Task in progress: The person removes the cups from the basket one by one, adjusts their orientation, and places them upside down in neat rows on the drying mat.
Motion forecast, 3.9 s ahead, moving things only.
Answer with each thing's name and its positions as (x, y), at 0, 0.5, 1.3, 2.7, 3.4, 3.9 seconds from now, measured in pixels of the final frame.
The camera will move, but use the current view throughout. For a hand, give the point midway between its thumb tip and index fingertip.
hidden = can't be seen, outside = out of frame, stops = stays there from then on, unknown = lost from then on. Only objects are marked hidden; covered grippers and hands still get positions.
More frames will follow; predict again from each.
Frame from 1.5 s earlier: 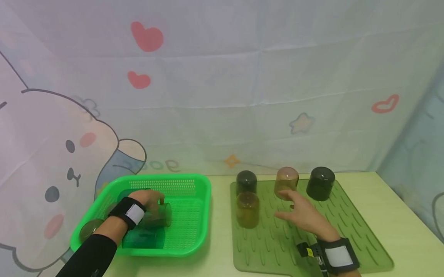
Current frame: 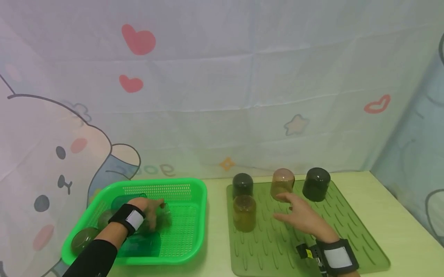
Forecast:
translucent pinkish-brown cup: (158, 219) (158, 210) (175, 201) (252, 212) (255, 215) (257, 211)
left hand: (170, 213) (175, 201) (189, 192) (254, 202) (260, 206) (252, 200)
right hand: (275, 199) (274, 199) (273, 199) (261, 207) (258, 211) (265, 206)

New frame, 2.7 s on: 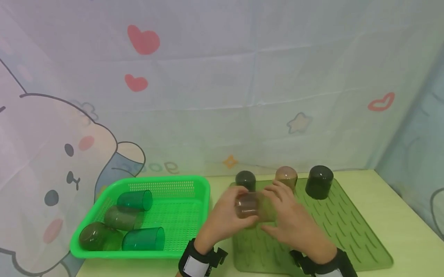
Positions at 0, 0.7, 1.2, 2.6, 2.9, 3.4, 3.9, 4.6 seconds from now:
translucent pinkish-brown cup: (254, 206) (257, 210) (260, 207) (291, 202) stops
left hand: (257, 198) (262, 203) (255, 196) (241, 195) (241, 200) (241, 201) (242, 201) (210, 190)
right hand: (263, 204) (260, 208) (268, 203) (291, 196) (291, 198) (292, 198) (292, 194) (304, 187)

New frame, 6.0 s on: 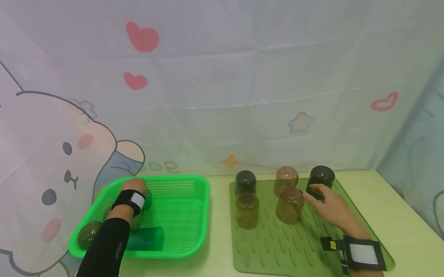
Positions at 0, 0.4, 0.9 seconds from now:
left hand: (155, 191) (157, 185) (156, 179)

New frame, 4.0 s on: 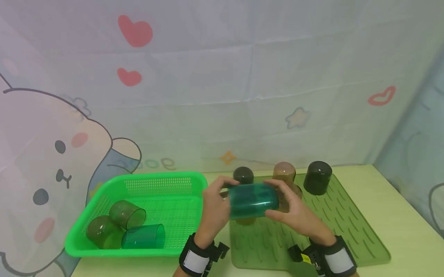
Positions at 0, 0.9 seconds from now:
translucent teal cup: (253, 200) (267, 201)

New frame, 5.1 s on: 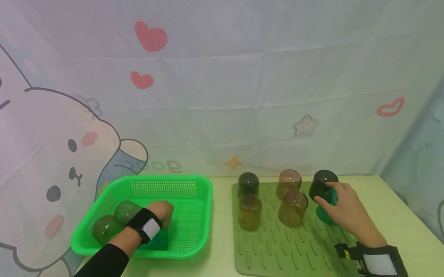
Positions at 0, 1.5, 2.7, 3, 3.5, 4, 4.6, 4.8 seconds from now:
translucent teal cup: (154, 239) (173, 214) (211, 201) (231, 201) (249, 208) (261, 214) (266, 215) (271, 219)
left hand: (174, 214) (180, 195) (204, 185) (220, 185) (237, 190) (244, 194) (242, 194) (234, 193)
right hand: (318, 186) (319, 192) (301, 190) (289, 190) (273, 196) (270, 199) (274, 202) (272, 207)

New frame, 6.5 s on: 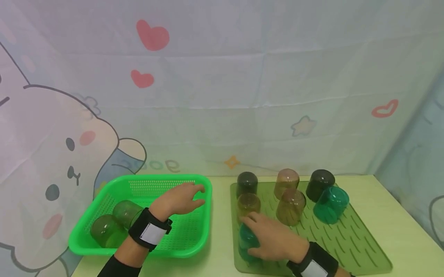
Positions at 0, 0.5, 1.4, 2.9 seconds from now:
left hand: (212, 194) (207, 194) (171, 198) unknown
right hand: (247, 227) (257, 217) (309, 193) unknown

